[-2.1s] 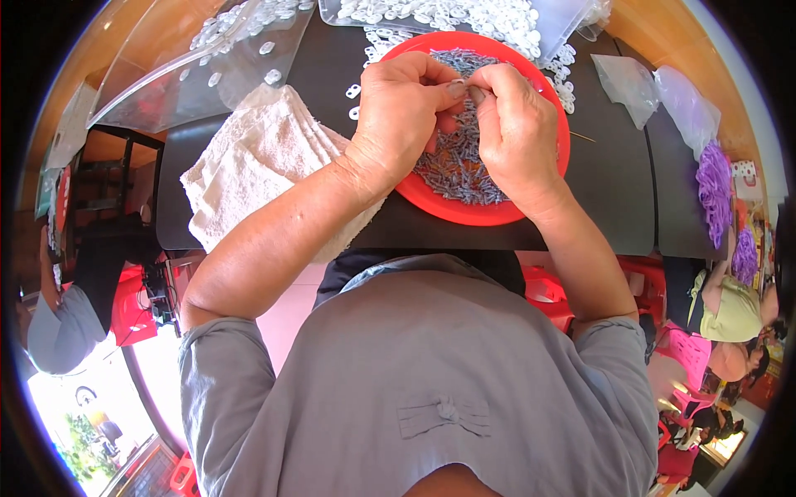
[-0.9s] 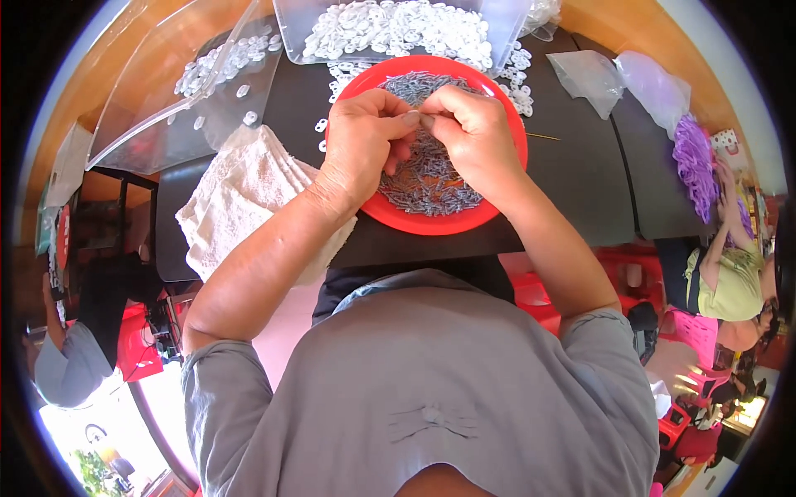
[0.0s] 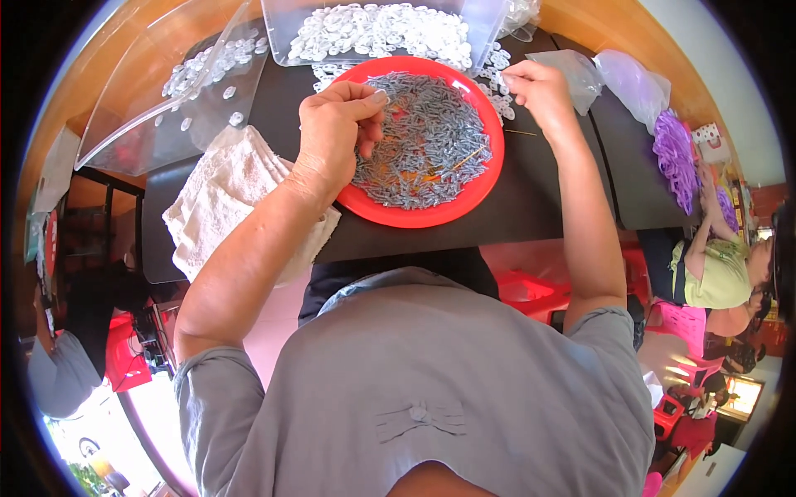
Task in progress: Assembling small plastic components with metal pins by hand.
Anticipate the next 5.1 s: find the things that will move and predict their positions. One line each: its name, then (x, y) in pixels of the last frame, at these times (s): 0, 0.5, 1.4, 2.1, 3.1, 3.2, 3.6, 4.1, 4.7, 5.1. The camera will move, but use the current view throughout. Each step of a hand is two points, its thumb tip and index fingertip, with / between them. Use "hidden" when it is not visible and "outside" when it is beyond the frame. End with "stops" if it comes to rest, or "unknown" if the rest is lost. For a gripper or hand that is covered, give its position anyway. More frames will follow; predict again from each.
white plastic two-hole insert: (383, 94) (385, 84) (380, 80) (382, 82) (398, 99) (397, 104) (396, 108) (395, 115) (396, 100) (396, 106)
white oval plastic shell: (506, 81) (413, 78) (397, 76) (396, 79) (399, 92) (398, 97) (396, 104) stops
white plastic two-hole insert: hidden (410, 105) (370, 181) stops
left hand: (381, 95)/(379, 101) (381, 84)/(384, 92) (379, 84)/(378, 91) (380, 86)/(380, 95) (410, 106)/(402, 86) (408, 110)/(401, 89) (409, 120)/(398, 101) (411, 124)/(393, 103) (411, 116)/(395, 91) (413, 125)/(393, 100)
right hand: (503, 79)/(500, 78) (426, 73)/(415, 72) (403, 77)/(399, 84) (404, 77)/(400, 86) (413, 78)/(411, 103) (411, 82)/(408, 107) (410, 92)/(402, 113) (408, 90)/(404, 113) (412, 82)/(404, 101) (412, 82)/(407, 100)

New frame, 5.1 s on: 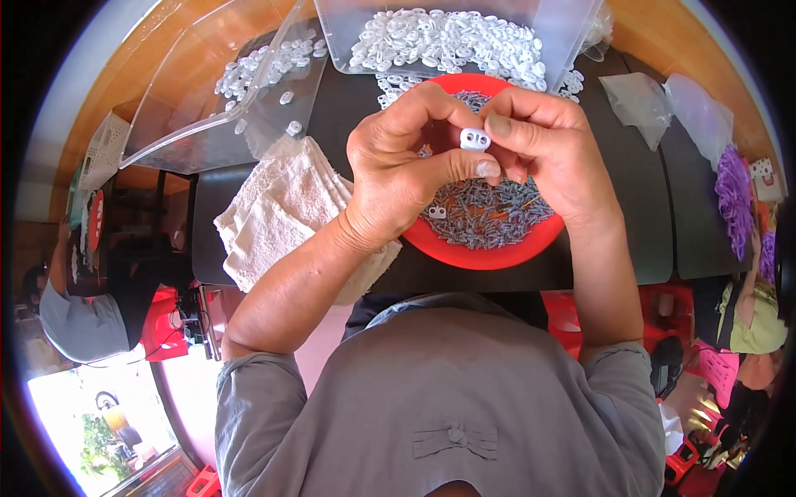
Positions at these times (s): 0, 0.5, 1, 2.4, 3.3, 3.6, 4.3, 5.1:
white plastic two-hole insert: (437, 212) (437, 212) (443, 204) (454, 102) (473, 115) stops
left hand: (489, 162)/(469, 132) outside (384, 71)/(387, 53) (446, 91)/(455, 98) (469, 107)/(471, 117) (470, 107)/(471, 118) (471, 106)/(476, 116) (472, 113)/(472, 120)
right hand: (492, 114)/(484, 132) (463, 166)/(466, 159) (451, 198)/(454, 192) (498, 118)/(490, 101) (494, 113)/(496, 108) (493, 103)/(489, 102) (494, 97)/(489, 92) (494, 104)/(492, 106)

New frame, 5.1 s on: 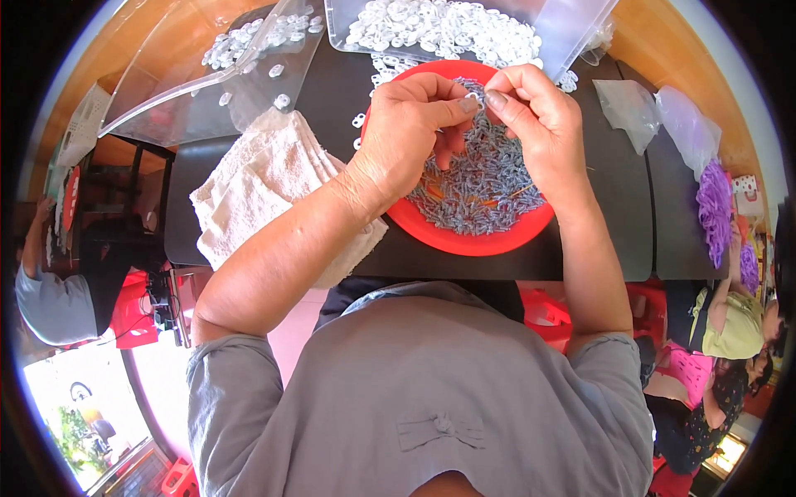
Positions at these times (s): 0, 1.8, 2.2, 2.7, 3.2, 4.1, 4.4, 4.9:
white plastic two-hole insert: (476, 99) (475, 105) (468, 106) (466, 99) (470, 104) (456, 98) stops
left hand: (472, 101)/(470, 108) (467, 107)/(465, 114) (461, 108)/(460, 114) (464, 101)/(464, 108) (465, 103)/(465, 110) (454, 100)/(452, 104) (459, 100)/(458, 105) (459, 103)/(456, 105)
right hand: (495, 94)/(492, 95) (493, 107)/(486, 97) (484, 110)/(476, 103) (491, 106)/(480, 95) (496, 113)/(486, 102) (492, 103)/(482, 93) (589, 131)/(591, 130) (571, 141)/(580, 137)

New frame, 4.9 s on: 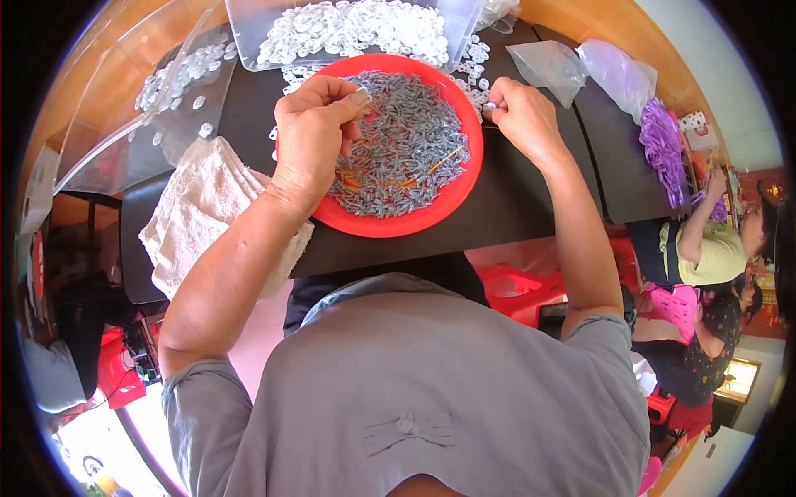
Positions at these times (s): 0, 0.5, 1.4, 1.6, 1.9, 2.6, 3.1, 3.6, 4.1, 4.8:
white plastic two-hole insert: (364, 93) (370, 90) (362, 82) (359, 69) (349, 66) hidden hidden hidden (372, 83) (372, 85)
white oval plastic shell: (490, 107) (427, 89) (389, 81) (344, 110) hidden hidden hidden (395, 65) (398, 74) (390, 76)
left hand: (363, 94)/(361, 97) (365, 91)/(366, 96) (353, 83)/(359, 88) (343, 74)/(356, 73) (338, 69)/(349, 71) (365, 71)/(363, 69) (359, 67)/(360, 71) (351, 78)/(359, 83) (367, 84)/(372, 96) (369, 87)/(372, 93)
right hand: (492, 109)/(499, 103) (432, 86)/(428, 84) (394, 79)/(378, 71) (359, 103)/(343, 96) (353, 119)/(337, 111) (366, 114)/(353, 99) (367, 118)/(350, 107) (406, 65)/(393, 56) (407, 73)/(397, 66) (395, 76)/(391, 69)

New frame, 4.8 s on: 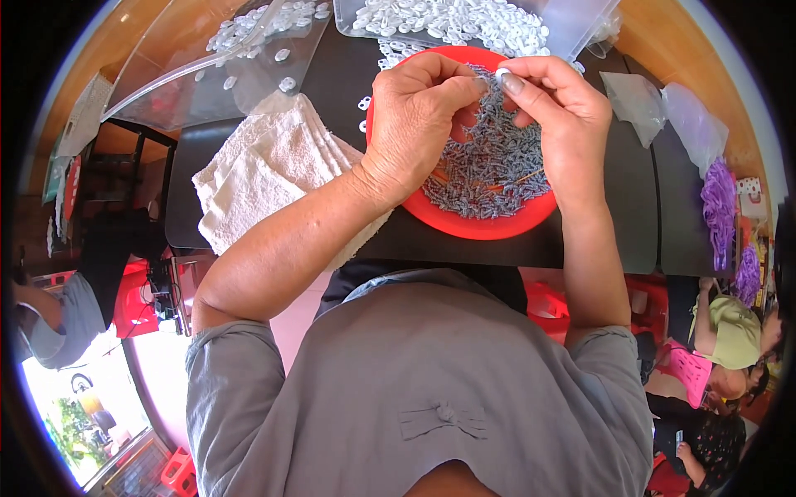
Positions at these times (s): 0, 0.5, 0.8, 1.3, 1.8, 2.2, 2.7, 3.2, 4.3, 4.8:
white plastic two-hole insert: (483, 81) (491, 79) (496, 96) (498, 100) (496, 114) (493, 120) (497, 116) (484, 113) (482, 88) (488, 82)
white oval plastic shell: (502, 77) (497, 77) (503, 88) (503, 89) (497, 105) (494, 113) (494, 104) (484, 107) (489, 85) (497, 82)
left hand: (480, 83)/(480, 89) (487, 81)/(484, 88) (508, 105)/(503, 78) (507, 115)/(505, 84) (506, 127)/(504, 101) (507, 133)/(502, 114) (507, 126)/(496, 98) (505, 128)/(489, 107) (479, 91)/(480, 97) (485, 83)/(481, 95)
right hand: (508, 79)/(504, 71) (510, 81)/(497, 73) (519, 84)/(504, 86) (523, 85)/(506, 102) (513, 96)/(500, 111) (509, 104)/(495, 120) (509, 92)/(496, 106) (501, 99)/(489, 115) (497, 83)/(489, 90) unknown

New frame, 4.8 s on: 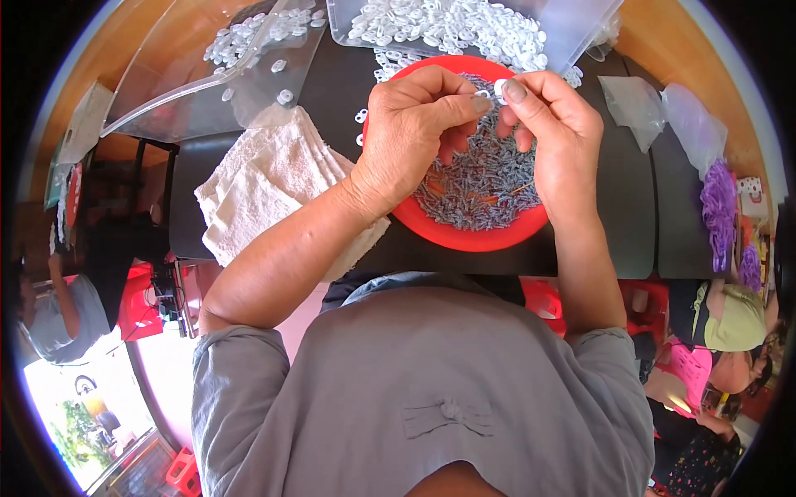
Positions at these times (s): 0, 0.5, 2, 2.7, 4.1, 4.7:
left hand: (480, 97)/(476, 108) (477, 100)/(473, 109) (478, 92)/(478, 102) (497, 125)/(495, 92) (496, 120)/(494, 93) outside

